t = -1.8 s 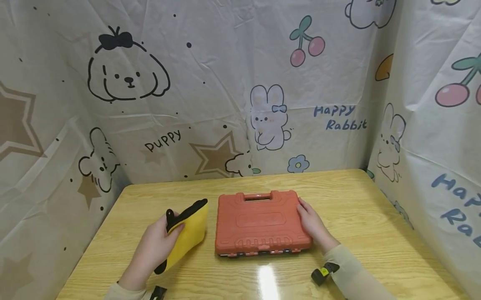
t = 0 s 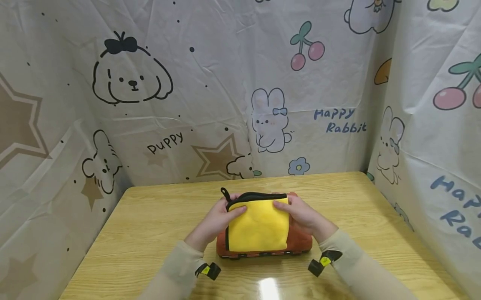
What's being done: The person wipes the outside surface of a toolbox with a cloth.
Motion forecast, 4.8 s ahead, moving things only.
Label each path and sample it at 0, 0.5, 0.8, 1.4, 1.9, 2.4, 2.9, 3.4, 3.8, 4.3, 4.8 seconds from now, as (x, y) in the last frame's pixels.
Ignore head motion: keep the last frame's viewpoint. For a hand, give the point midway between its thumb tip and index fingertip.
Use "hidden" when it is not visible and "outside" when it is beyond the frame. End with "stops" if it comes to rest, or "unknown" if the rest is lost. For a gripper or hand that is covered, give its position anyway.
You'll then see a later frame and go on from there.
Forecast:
yellow cloth with black trim: (258, 223) (258, 222) (259, 223) (271, 210) (303, 189) (329, 193) (333, 201) (332, 203) stops
left hand: (243, 203) (242, 202) (243, 201) (236, 192) (240, 196) (248, 196) (253, 196) (251, 198) stops
right hand: (261, 201) (259, 205) (262, 202) (278, 193) (312, 178) (338, 187) (342, 196) (342, 198) stops

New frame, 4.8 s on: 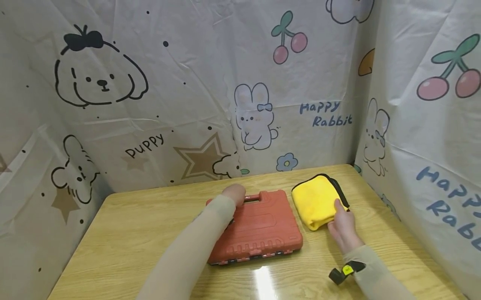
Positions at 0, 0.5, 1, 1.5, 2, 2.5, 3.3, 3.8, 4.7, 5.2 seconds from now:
red and black plastic toolbox: (253, 227) (250, 221) (244, 211) (241, 203) (239, 199) (240, 199) (240, 201) (240, 202) (243, 195) (246, 205)
left hand: (236, 198) (232, 191) (230, 180) (227, 173) (227, 170) (230, 175) (241, 182) (242, 180) (246, 185) (249, 208)

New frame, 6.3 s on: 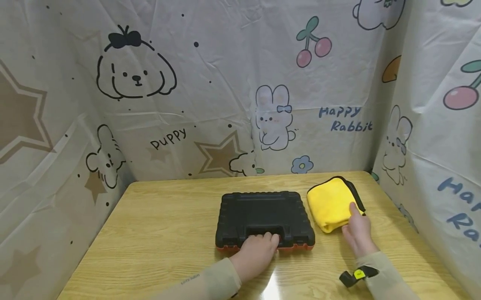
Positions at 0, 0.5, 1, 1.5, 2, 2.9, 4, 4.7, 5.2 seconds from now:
yellow cloth with black trim: (334, 203) (333, 202) (332, 201) (331, 201) (332, 199) (312, 179) (245, 187) (245, 195) (244, 200)
left hand: (267, 243) (270, 250) (270, 250) (268, 242) (219, 197) (218, 205) stops
right hand: (346, 200) (343, 197) (343, 196) (343, 197) (344, 193) (313, 169) (245, 185) (228, 199) (226, 209)

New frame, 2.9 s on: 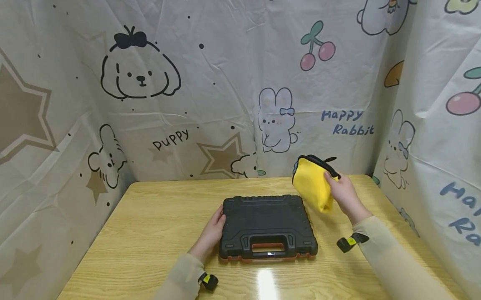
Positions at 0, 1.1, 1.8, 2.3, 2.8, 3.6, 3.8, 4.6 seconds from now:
yellow cloth with black trim: (314, 182) (247, 188) (247, 196) (246, 202) (247, 214) (249, 236) (249, 238) (252, 232)
right hand: (315, 172) (247, 187) (230, 201) (228, 211) (231, 226) (235, 254) (236, 258) (243, 246)

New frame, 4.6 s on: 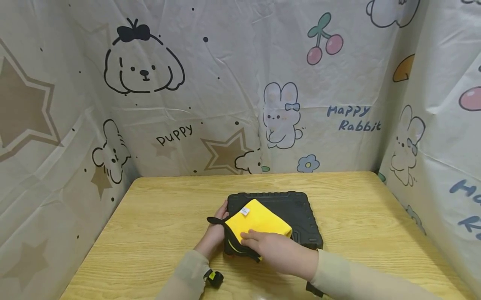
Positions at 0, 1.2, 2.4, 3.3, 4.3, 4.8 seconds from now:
yellow cloth with black trim: (257, 228) (258, 198) (260, 195) (262, 209) (265, 232) (265, 232)
right hand: (248, 243) (242, 206) (244, 197) (248, 220) (253, 248) (253, 248)

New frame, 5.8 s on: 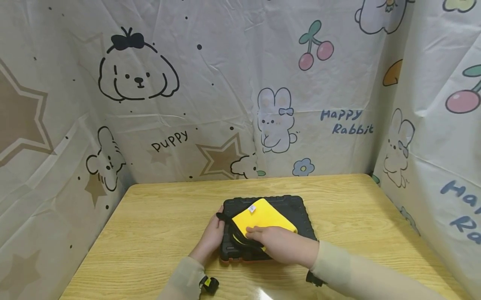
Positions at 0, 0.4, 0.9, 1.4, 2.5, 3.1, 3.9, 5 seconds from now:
yellow cloth with black trim: (262, 226) (264, 218) (271, 201) (271, 200) (276, 209) (279, 221) (282, 232) (280, 207)
right hand: (250, 239) (252, 231) (257, 210) (256, 204) (262, 218) (267, 235) (269, 246) (266, 215)

